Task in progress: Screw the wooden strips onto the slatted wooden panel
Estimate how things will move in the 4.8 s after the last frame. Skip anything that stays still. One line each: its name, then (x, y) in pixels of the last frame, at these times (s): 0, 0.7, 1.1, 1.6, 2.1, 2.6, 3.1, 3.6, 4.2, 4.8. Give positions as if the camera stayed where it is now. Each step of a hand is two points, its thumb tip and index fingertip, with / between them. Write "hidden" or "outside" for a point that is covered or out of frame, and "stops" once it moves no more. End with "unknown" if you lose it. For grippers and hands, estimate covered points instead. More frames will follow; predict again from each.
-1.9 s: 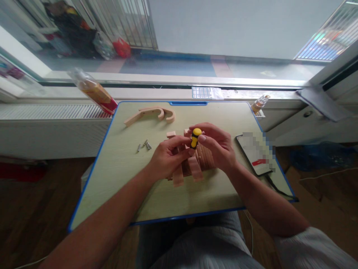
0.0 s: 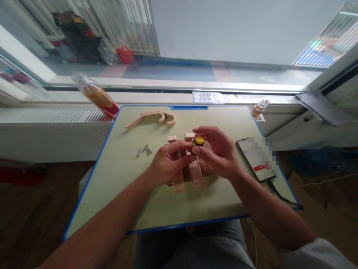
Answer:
left hand: (197, 158)/(198, 147) (199, 161)/(200, 149) (199, 160)/(198, 155) (197, 159)/(197, 155) (196, 159)/(195, 156) (196, 160)/(195, 153) (195, 159)/(199, 151) (195, 160)/(195, 153) (196, 159)/(196, 157) (197, 161)/(196, 156)
right hand: (194, 153)/(195, 133) (195, 151)/(200, 140) (190, 148)/(200, 141) (192, 152)/(192, 140) (196, 152)/(190, 139) (190, 153)/(198, 141) (201, 151)/(193, 138) (193, 154)/(193, 141) (198, 153)/(191, 138) (190, 155)/(201, 145)

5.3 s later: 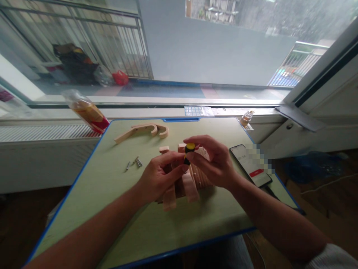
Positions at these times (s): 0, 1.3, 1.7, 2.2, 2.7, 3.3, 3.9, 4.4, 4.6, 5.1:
right hand: (188, 157)/(186, 145) (190, 159)/(186, 144) (188, 158)/(188, 148) (191, 157)/(185, 144) (189, 157)/(189, 148) (194, 154)/(186, 146) (187, 160)/(196, 150) (194, 153)/(189, 147) (193, 155)/(198, 149) (195, 155)/(189, 145)

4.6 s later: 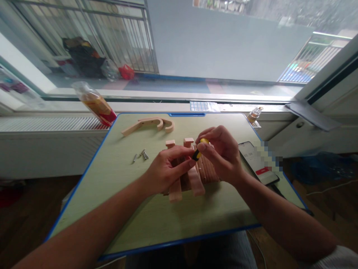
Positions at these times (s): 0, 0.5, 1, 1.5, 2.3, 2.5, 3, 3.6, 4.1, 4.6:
right hand: (200, 149)/(205, 144) (202, 149)/(197, 139) (198, 150)/(201, 143) (203, 147)/(194, 138) (201, 149)/(196, 137) (203, 146)/(194, 139) (195, 155)/(202, 146) (201, 148)/(193, 141) (195, 153)/(203, 144) (198, 148)/(192, 139)

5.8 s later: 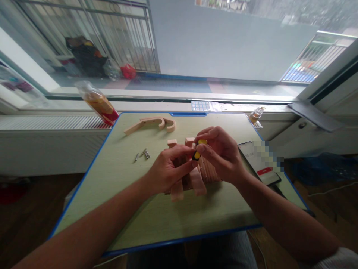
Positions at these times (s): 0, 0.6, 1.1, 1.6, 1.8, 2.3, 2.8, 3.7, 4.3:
right hand: (198, 151)/(201, 143) (195, 155)/(208, 146) (205, 146)/(197, 141) (199, 153)/(202, 147) (197, 152)/(203, 145) (199, 149)/(196, 144) (195, 154)/(202, 147) (193, 155)/(199, 147) (188, 159)/(192, 146)

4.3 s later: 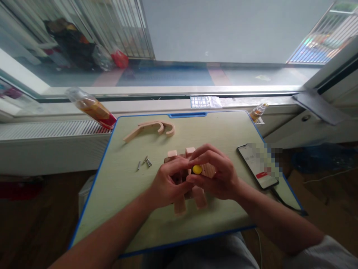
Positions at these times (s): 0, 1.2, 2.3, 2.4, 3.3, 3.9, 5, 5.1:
yellow and black screwdriver: (196, 171) (203, 164) (201, 168) (202, 168) (204, 169) (204, 166) (223, 146) (221, 148)
slatted wooden panel with attached strips: (194, 184) (195, 178) stops
left hand: (198, 180)/(198, 168) (200, 176)/(197, 169) (199, 176)/(200, 168) (199, 177)/(200, 168) (199, 177)/(200, 165) (202, 180)/(197, 173) (190, 189)/(191, 183) (182, 185)/(183, 179)
right hand: (188, 183)/(192, 170) (190, 175)/(204, 164) (200, 175)/(197, 164) (197, 177)/(200, 166) (199, 177)/(194, 164) (193, 173)/(203, 167) (216, 136)/(221, 145) (214, 139)/(220, 147)

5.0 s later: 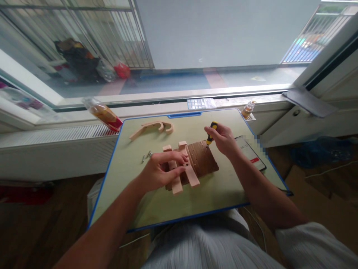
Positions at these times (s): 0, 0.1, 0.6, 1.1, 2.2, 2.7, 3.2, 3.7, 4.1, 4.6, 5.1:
curved wooden hook strip: (147, 128) (147, 128) (147, 128) (154, 125) (197, 145) (211, 145) (196, 158) (195, 161) (192, 160) (192, 159) (196, 160)
left hand: (184, 169)/(185, 165) (178, 166)/(179, 161) (143, 134)/(137, 128) (141, 132)/(138, 131) (190, 135)/(188, 123) (183, 146)/(179, 130) (177, 148)/(179, 145) (176, 148)/(179, 147) (175, 149)/(178, 147) stops
right hand: (204, 127)/(211, 136) (203, 130)/(211, 138) (204, 132)/(211, 141) (206, 137)/(210, 138) (209, 166)/(210, 163) (226, 143)/(224, 138) (196, 143)/(196, 140) (194, 145)/(192, 142) (193, 147)/(190, 144) (194, 146)/(189, 143) (197, 147)/(193, 144)

